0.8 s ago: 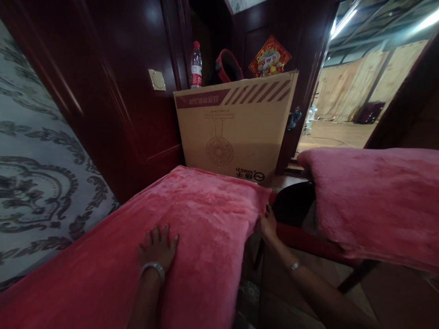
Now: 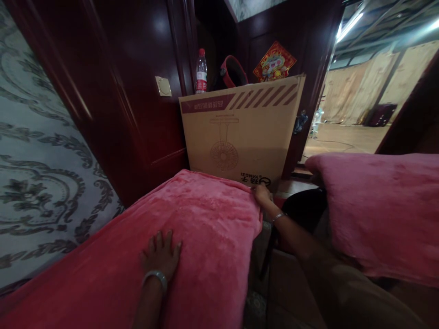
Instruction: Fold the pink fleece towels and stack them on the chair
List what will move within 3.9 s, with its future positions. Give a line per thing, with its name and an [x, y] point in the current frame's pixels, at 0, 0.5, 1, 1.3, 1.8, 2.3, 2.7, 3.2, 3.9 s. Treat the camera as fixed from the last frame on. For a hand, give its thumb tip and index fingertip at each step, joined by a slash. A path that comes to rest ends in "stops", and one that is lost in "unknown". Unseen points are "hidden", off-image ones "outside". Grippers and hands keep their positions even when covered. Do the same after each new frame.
pink fleece towel: [137, 260] [136, 261] [135, 262] [134, 263] outside outside outside outside outside
right hand: [252, 190]/[251, 190] [248, 189]/[247, 189] [255, 184]/[253, 180] [243, 193]/[241, 182] [226, 213]/[227, 201] [225, 224]/[223, 212] [228, 225]/[225, 215] [253, 265]/[240, 264] [261, 267]/[260, 282]

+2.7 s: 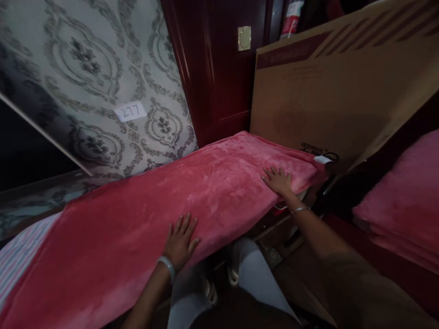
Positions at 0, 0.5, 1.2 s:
left hand: [196, 237]/[197, 220] [171, 263]/[171, 241] [174, 280]/[185, 254]
right hand: [263, 177]/[264, 170] [270, 205]/[262, 204] [275, 206]/[270, 212]

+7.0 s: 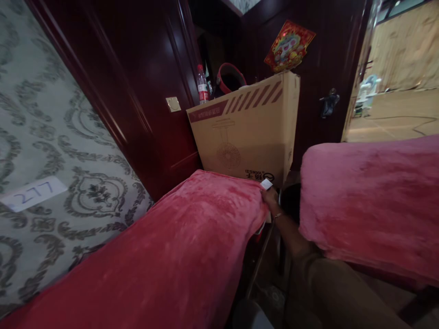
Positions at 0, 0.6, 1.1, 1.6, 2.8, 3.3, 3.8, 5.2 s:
pink fleece towel: [161, 270] [156, 281] [156, 281] [156, 281] [156, 281] [156, 281] [156, 281] [183, 303]
right hand: [261, 190]/[263, 188] [240, 196]/[241, 187] [221, 217]/[222, 206] [214, 244]/[213, 230] [220, 244]/[217, 231] [144, 280]/[139, 274] [145, 284]/[142, 282] [125, 285]/[125, 293]

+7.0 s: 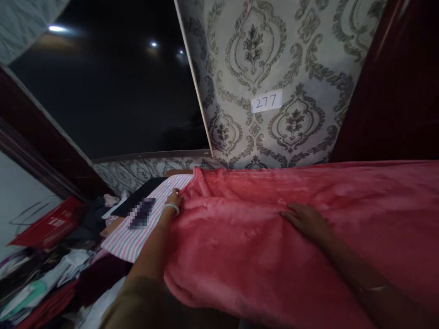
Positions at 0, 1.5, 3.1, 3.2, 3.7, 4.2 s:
pink fleece towel: [309, 242] [322, 247] [330, 251] [326, 267] [282, 241] [301, 248]
left hand: [181, 196]/[180, 192] [192, 182]/[194, 183] [184, 181]/[183, 186] [184, 186]/[179, 195] unknown
right hand: [282, 210]/[283, 213] [287, 201]/[287, 200] outside/[418, 196] outside unknown

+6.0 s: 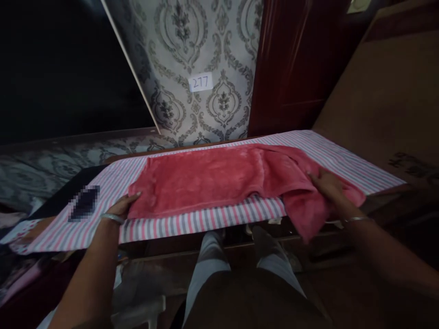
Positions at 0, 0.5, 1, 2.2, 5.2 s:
pink fleece towel: [230, 178] [221, 179] [212, 179] [227, 166] [192, 173]

